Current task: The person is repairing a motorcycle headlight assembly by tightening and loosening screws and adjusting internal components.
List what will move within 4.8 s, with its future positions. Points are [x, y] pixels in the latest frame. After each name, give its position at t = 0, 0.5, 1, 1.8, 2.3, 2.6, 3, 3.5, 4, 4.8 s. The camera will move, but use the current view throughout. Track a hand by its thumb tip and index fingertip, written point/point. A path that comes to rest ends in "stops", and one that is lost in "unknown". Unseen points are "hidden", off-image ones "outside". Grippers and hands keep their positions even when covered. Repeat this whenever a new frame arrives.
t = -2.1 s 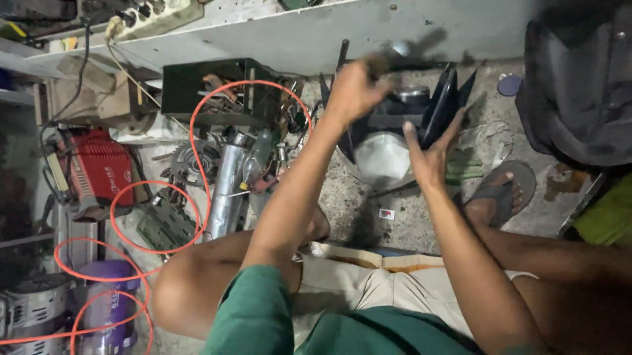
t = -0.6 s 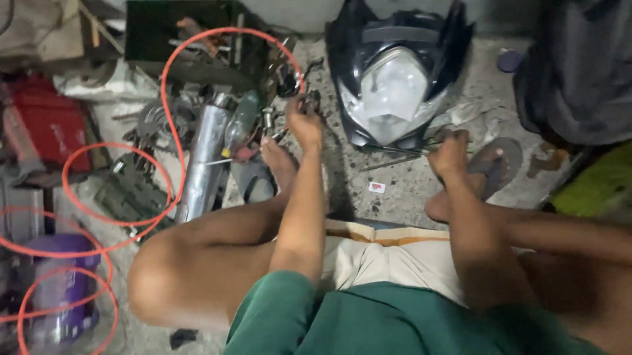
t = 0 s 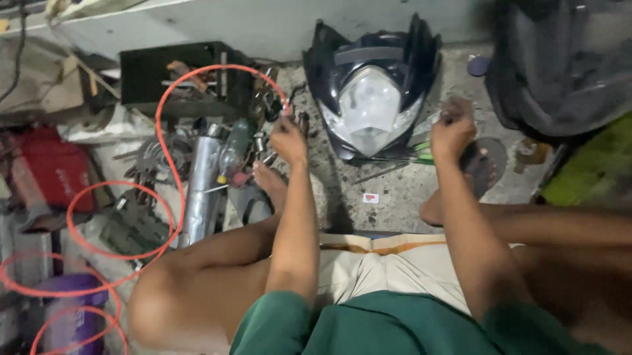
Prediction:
black visor with red and green sticker: hidden hidden hidden hidden hidden hidden hidden outside [402, 51] [375, 43]
left hand: [284, 116]/[287, 117] [285, 144]/[285, 138] [270, 101]/[269, 98] outside outside outside outside [379, 39]/[371, 37] [379, 134]/[395, 116] [344, 69]/[324, 64]
right hand: [444, 114]/[445, 105] [438, 126]/[434, 120] [450, 90]/[451, 79] outside outside outside outside outside [465, 25]/[471, 2] [397, 54]/[427, 40]

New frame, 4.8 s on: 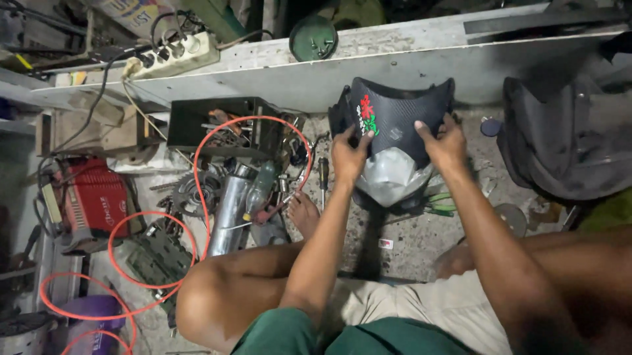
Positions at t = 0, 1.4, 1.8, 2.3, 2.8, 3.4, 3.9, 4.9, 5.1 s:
motorcycle headlight assembly: [393, 170] [397, 184] [396, 178] [394, 171] [396, 168] [386, 176] stops
black visor with red and green sticker: [400, 118] [398, 172] [400, 152] [395, 146] [395, 139] [385, 147] stops
green-handled pliers: [439, 201] [439, 201] [439, 201] [439, 201] [439, 201] [439, 201] [439, 201] [433, 235] [435, 230]
small green-handled screwdriver: hidden hidden hidden [427, 220] [427, 220] [427, 220] [427, 220] [431, 252] [430, 249]
thin green-handled screwdriver: hidden hidden hidden [386, 216] [386, 216] [386, 216] [386, 216] [385, 238] [388, 236]
left hand: [373, 136]/[356, 130] [354, 158]/[323, 141] [372, 148]/[325, 122] [369, 141]/[324, 117] [381, 158]/[349, 136] [326, 194]/[315, 184] [327, 216]/[319, 213] [327, 180]/[326, 185] [300, 112]/[298, 111]
right hand: [418, 127]/[445, 118] [418, 182]/[466, 140] [412, 158]/[455, 121] [411, 153]/[456, 112] [415, 157]/[460, 121] [445, 179]/[458, 181] [420, 234]/[420, 208] [430, 207]/[433, 204] [427, 208]/[428, 202]

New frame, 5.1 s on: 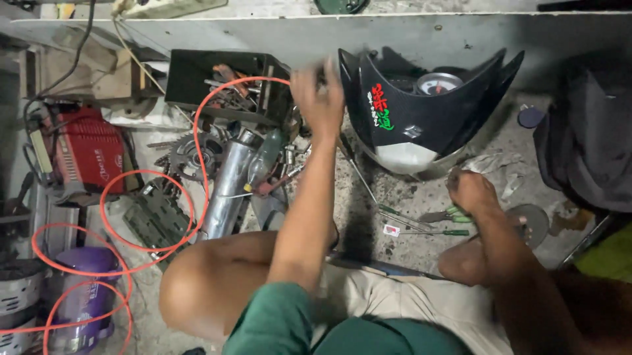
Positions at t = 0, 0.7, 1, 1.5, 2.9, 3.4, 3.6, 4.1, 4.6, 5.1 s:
motorcycle headlight assembly: [413, 146] [413, 146] [413, 146] [413, 146] [437, 148] [437, 149] [437, 151] [440, 151] stops
black visor with red and green sticker: [420, 113] [420, 113] [420, 113] [420, 113] [448, 123] [447, 124] [446, 126] [450, 127] [449, 129] [447, 131]
small silver screw: hidden hidden [443, 90] [473, 107] [506, 87] [499, 91] [499, 91] [496, 97] [499, 95] [502, 91]
left hand: [331, 66]/[329, 65] outside [431, 102]/[434, 88] [464, 116]/[466, 103] [485, 102]/[475, 86] [484, 103]/[476, 86] [483, 104]/[476, 91] [484, 103]/[472, 93] [487, 107]/[478, 94] [489, 105]/[482, 90]
right hand: [453, 188]/[454, 182] [475, 177]/[475, 176] [508, 126]/[514, 107] [478, 111]/[483, 99] [514, 99]/[513, 88] [508, 98]/[503, 100] [510, 93]/[498, 106] [503, 100]/[505, 103] [510, 92]/[502, 112] [513, 89]/[500, 111]

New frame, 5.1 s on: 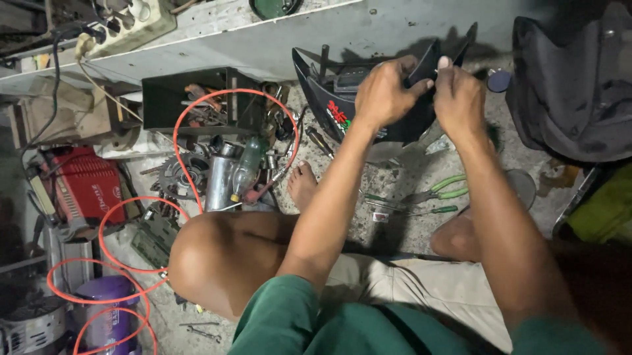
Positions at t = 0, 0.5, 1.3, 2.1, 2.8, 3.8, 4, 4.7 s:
left hand: [424, 86]/[417, 73] [422, 81]/[416, 55] [420, 82]/[417, 64] [420, 83]/[415, 67] [423, 74]/[418, 65] [418, 83]/[418, 71] [418, 86]/[415, 75] [418, 85]/[417, 68]
right hand: [445, 66]/[441, 89] [440, 79]/[450, 65] [442, 63]/[440, 84] [453, 61]/[444, 84] [439, 64]/[442, 71] [444, 62]/[445, 78] [448, 61]/[433, 79] [450, 66]/[441, 90]

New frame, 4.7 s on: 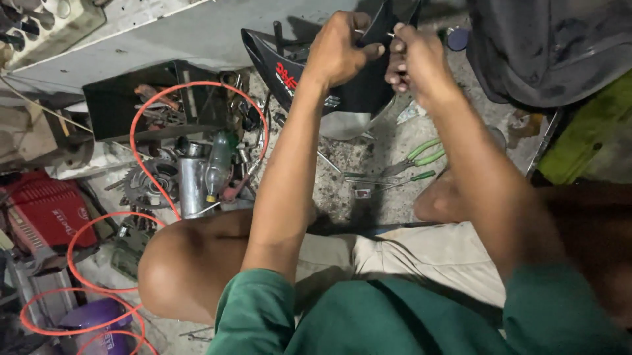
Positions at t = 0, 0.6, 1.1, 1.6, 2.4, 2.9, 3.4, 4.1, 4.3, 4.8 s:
motorcycle headlight assembly: [348, 116] [348, 114] [349, 113] [338, 111] [337, 107] [340, 107] [340, 112] [337, 96] [344, 93] [353, 90]
black visor with red and green sticker: [348, 91] [348, 90] [352, 87] [336, 83] [325, 78] [331, 79] [338, 82] [334, 64] [341, 65] [347, 66]
long screwdriver with black and yellow handle: [324, 159] [324, 159] [324, 159] [324, 159] [324, 159] hidden hidden [465, 37] [456, 34] [477, 21]
small silver screw: [391, 35] hidden hidden hidden hidden hidden hidden hidden [382, 2] [382, 2]
left hand: [373, 51]/[370, 33] [374, 54]/[367, 41] [379, 51]/[369, 35] [370, 45]/[353, 42] [360, 42]/[355, 17] [362, 42]/[355, 13] [366, 43]/[358, 14] [351, 30]/[343, 8] [353, 32]/[354, 13] [359, 36]/[354, 28]
right hand: [401, 26]/[397, 52] [393, 38]/[400, 39] [396, 34]/[397, 47] [389, 85]/[400, 105] [329, 164]/[329, 160] [342, 151]/[341, 141] [315, 162]/[307, 152] [476, 77]/[464, 31] [475, 62]/[467, 26] [502, 48]/[492, 21]

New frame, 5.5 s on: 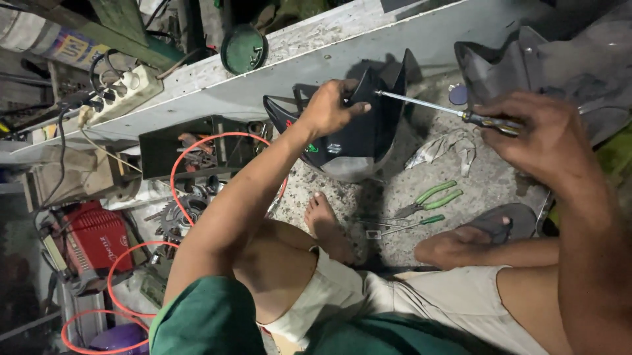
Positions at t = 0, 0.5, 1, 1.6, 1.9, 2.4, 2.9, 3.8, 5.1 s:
long screwdriver with black and yellow handle: [459, 114] [458, 115] [461, 109] [469, 104] [467, 107] [462, 108] [458, 116] [463, 112] [455, 114]
right hand: [494, 135]/[484, 109] [492, 143]/[480, 115] [501, 131]/[509, 106] [503, 123]/[531, 97] [514, 119]/[542, 95] [517, 104]/[534, 101] [503, 118]/[529, 103] [509, 116]/[535, 96] [516, 114]/[521, 103]

